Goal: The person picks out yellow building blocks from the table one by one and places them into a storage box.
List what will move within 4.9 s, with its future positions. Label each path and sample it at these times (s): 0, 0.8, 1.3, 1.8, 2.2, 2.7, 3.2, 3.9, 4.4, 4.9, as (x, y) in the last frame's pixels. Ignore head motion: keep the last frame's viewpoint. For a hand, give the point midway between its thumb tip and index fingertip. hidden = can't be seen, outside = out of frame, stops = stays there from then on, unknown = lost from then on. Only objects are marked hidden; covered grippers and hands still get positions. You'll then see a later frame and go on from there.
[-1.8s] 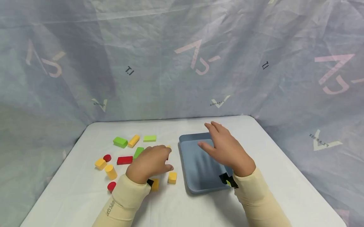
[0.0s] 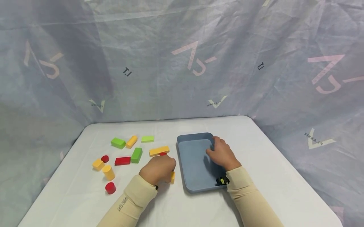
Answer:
yellow cube block: (172, 178) (173, 173) (178, 165) (183, 165) (188, 167) (192, 169) (193, 173) (193, 176) stops
left hand: (168, 176) (168, 172) (173, 168) (177, 168) (183, 169) (188, 170) (191, 174) stops

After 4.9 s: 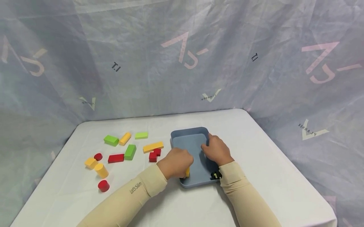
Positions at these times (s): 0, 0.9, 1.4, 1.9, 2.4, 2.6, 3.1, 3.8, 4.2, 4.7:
left hand: (186, 170) (187, 172) (190, 170) (186, 157) (178, 151) (176, 151) (168, 150) (162, 148) (161, 147) (158, 145)

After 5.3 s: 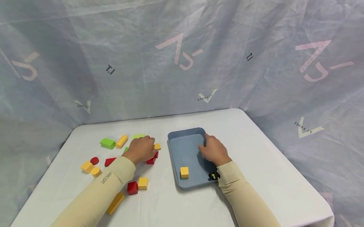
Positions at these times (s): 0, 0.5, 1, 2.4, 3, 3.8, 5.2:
long flat yellow block: (158, 147) (158, 147) (157, 146) (157, 148) (159, 148) (160, 146) (163, 139)
left hand: (155, 148) (154, 152) (154, 152) (154, 150) (155, 149) (156, 150) (158, 139)

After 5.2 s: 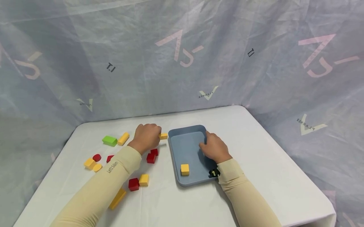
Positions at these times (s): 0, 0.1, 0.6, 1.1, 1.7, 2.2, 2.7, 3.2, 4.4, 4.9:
long flat yellow block: (163, 136) (164, 135) (166, 134) (169, 135) (173, 137) (176, 137) (179, 139) (183, 142) (187, 145) (189, 146)
left hand: (159, 136) (159, 135) (162, 135) (164, 136) (169, 138) (172, 138) (175, 139) (179, 140) (184, 144) (185, 145)

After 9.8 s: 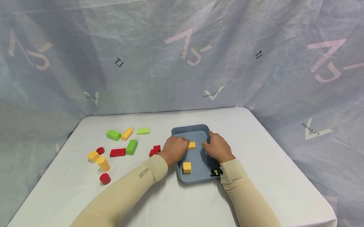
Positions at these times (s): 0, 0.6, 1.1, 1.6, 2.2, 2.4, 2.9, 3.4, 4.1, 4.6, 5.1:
left hand: (186, 146) (180, 140) (173, 142) (166, 144) (156, 146) (152, 147) (145, 149) (138, 153) (128, 155) (122, 158) (117, 160)

